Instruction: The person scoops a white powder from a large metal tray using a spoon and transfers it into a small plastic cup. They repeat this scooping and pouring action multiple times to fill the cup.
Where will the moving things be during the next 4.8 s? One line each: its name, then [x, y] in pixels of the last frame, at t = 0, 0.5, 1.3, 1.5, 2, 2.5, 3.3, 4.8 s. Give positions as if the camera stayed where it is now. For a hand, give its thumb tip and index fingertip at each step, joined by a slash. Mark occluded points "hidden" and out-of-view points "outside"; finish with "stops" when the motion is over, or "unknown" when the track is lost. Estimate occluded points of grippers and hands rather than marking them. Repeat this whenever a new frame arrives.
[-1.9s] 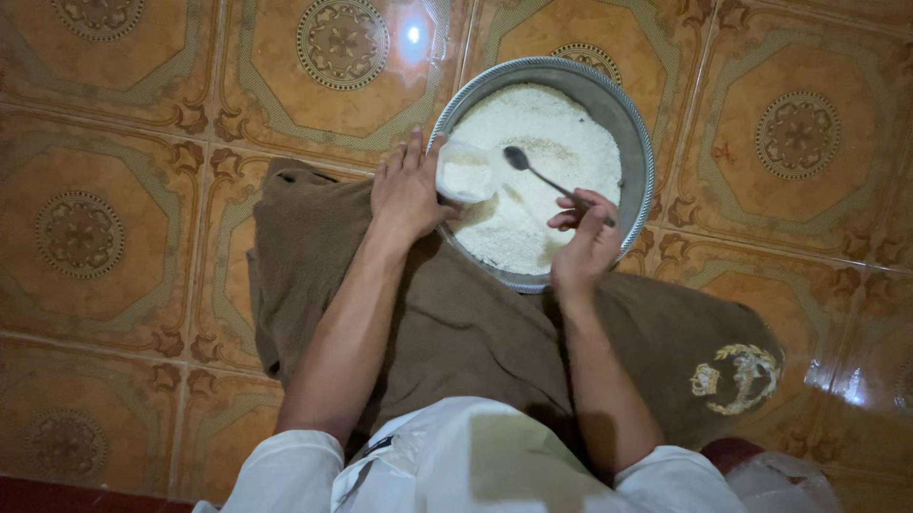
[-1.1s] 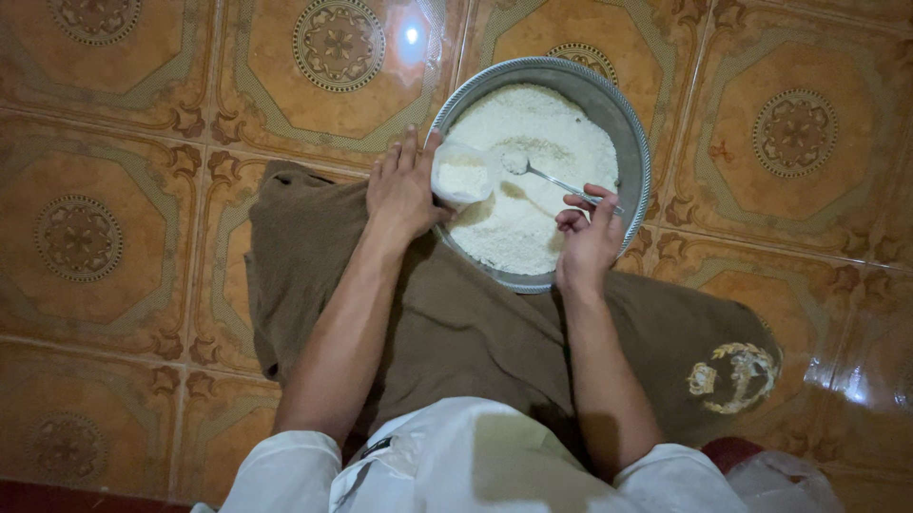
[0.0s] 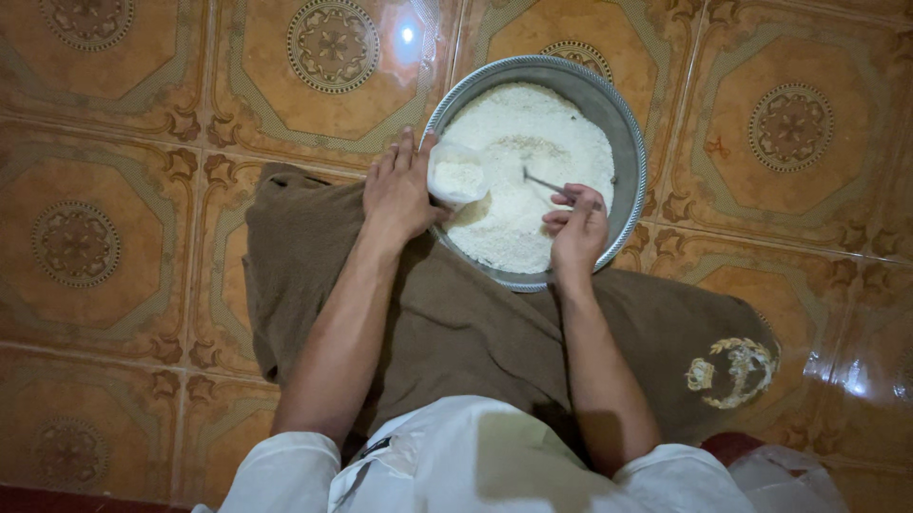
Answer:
metal spoon: [548, 185] [557, 181] [573, 178] [544, 190] [558, 181] [528, 183] [560, 184] [563, 184]
right hand: [590, 190]/[568, 186] [616, 195]/[587, 188] [605, 194]/[587, 187] [586, 193]/[563, 189] [620, 195]/[589, 187] [578, 212]/[553, 196] [613, 200]/[586, 191] [619, 199]/[590, 190]

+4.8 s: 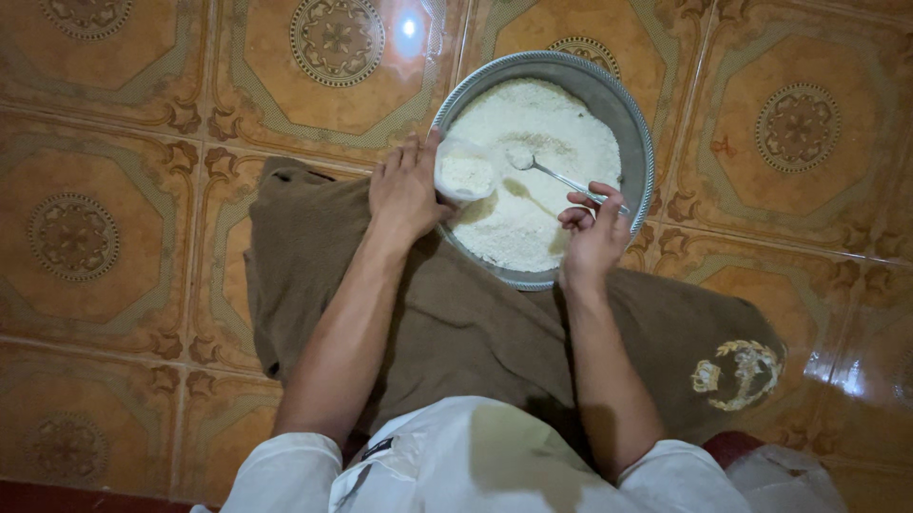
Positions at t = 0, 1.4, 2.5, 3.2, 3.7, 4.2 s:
metal spoon: [566, 181] [562, 184] [550, 188] [529, 181] [569, 177] [565, 180]
right hand: [622, 197]/[593, 188] [614, 199]/[586, 189] [597, 197]/[572, 193] [584, 196]/[553, 189] [601, 190]/[583, 181] [620, 197]/[593, 189]

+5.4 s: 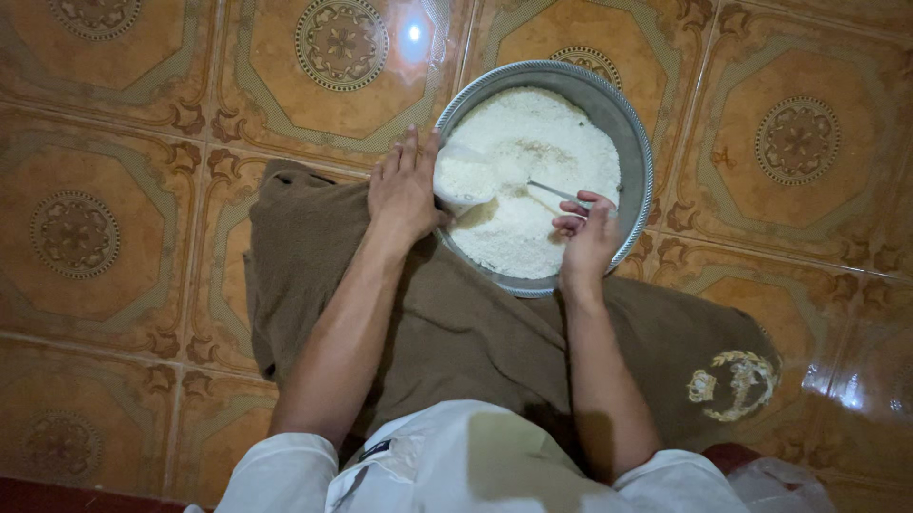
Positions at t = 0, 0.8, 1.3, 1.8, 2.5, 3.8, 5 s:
left hand: [450, 230]/[433, 129] [460, 221]/[434, 131] [449, 208]/[447, 190] [448, 194]/[446, 194] [462, 171]/[456, 163] [460, 161]/[455, 159] [482, 157]/[472, 148]
right hand: [607, 202]/[580, 196] [610, 207]/[583, 198] [570, 192]/[557, 188] [539, 191]/[558, 175] [480, 185]/[488, 197] [489, 191]/[495, 197] [493, 168]/[501, 171]

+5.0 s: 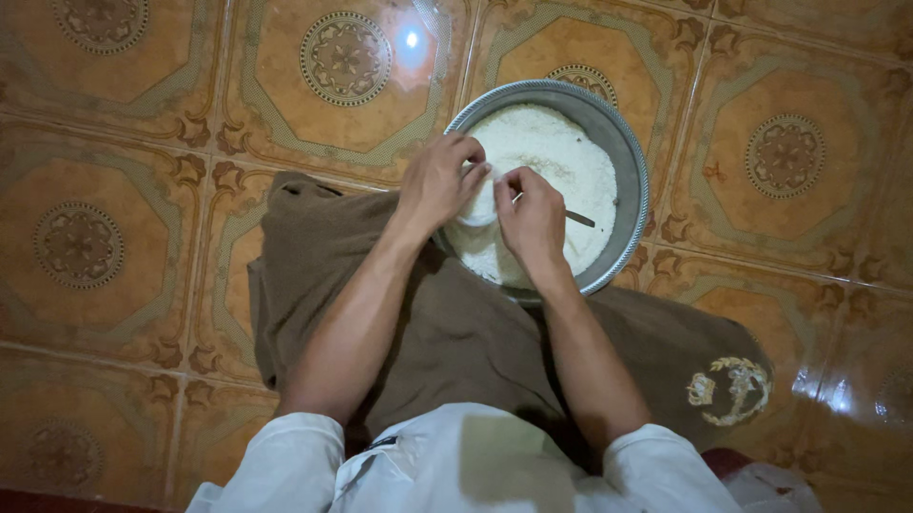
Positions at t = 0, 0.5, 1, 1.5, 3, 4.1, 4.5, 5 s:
metal spoon: [571, 215] [571, 215] [571, 215] [571, 215] [571, 215] [496, 191] [480, 199] [497, 190]
small translucent plastic cup: [479, 198] [482, 193] [480, 190] stops
left hand: [487, 169]/[478, 161] [477, 169]/[468, 151] [470, 163]/[462, 153] [451, 165]/[445, 159] [478, 168]/[467, 148] [459, 202]/[461, 201] [458, 200]/[458, 197] [458, 214]/[462, 204]
right hand: [498, 181]/[505, 184] [493, 198]/[515, 175] [509, 206]/[513, 173] [478, 221]/[481, 211] [556, 192]/[585, 186] [522, 190]/[513, 191] [496, 200]/[487, 197] [519, 191]/[512, 192]

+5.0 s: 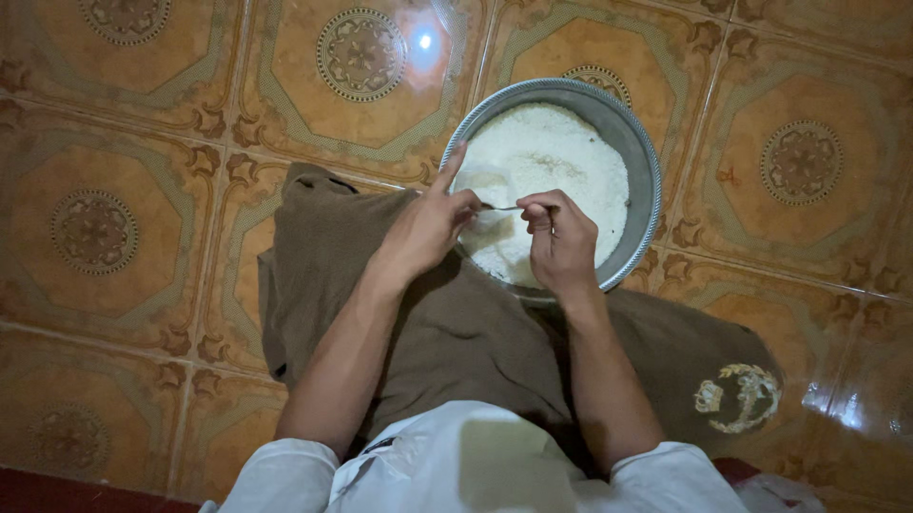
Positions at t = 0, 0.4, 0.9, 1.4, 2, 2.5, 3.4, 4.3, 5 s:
metal spoon: [512, 208] [499, 216] [502, 199] [501, 192] [507, 190] [524, 194] [525, 196] [647, 208] [608, 199]
left hand: [467, 221]/[472, 211] [473, 222]/[468, 214] [478, 170]/[474, 161] [475, 166]/[472, 153] [477, 163]/[472, 155] [478, 172]/[468, 152] [471, 156]/[458, 150] [462, 236]/[459, 137] [463, 229]/[474, 138]
right hand: [530, 200]/[523, 201] [513, 208]/[506, 205] [519, 202]/[512, 196] [514, 197]/[506, 189] [521, 195]/[515, 189] [540, 197]/[537, 194] [536, 197]/[531, 191] [673, 202]/[653, 203] [662, 198]/[636, 195]

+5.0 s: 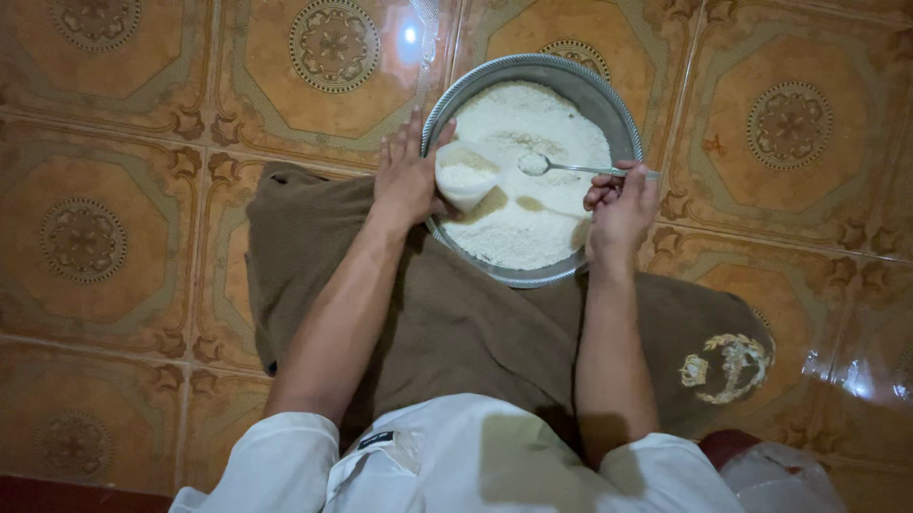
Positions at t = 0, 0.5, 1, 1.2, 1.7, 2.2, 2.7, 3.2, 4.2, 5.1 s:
metal spoon: [586, 170] [560, 167] [584, 170] [574, 175] [565, 168] [598, 159] [570, 172] [553, 173] [576, 173] [599, 162]
right hand: [644, 168]/[619, 168] [607, 172]/[583, 168] [616, 171]/[598, 171] [618, 177]/[597, 177] [621, 174]/[593, 171] [626, 172]/[611, 164] [619, 175]/[594, 171] [597, 179]/[575, 173] [620, 179]/[599, 174] [634, 177]/[614, 166]

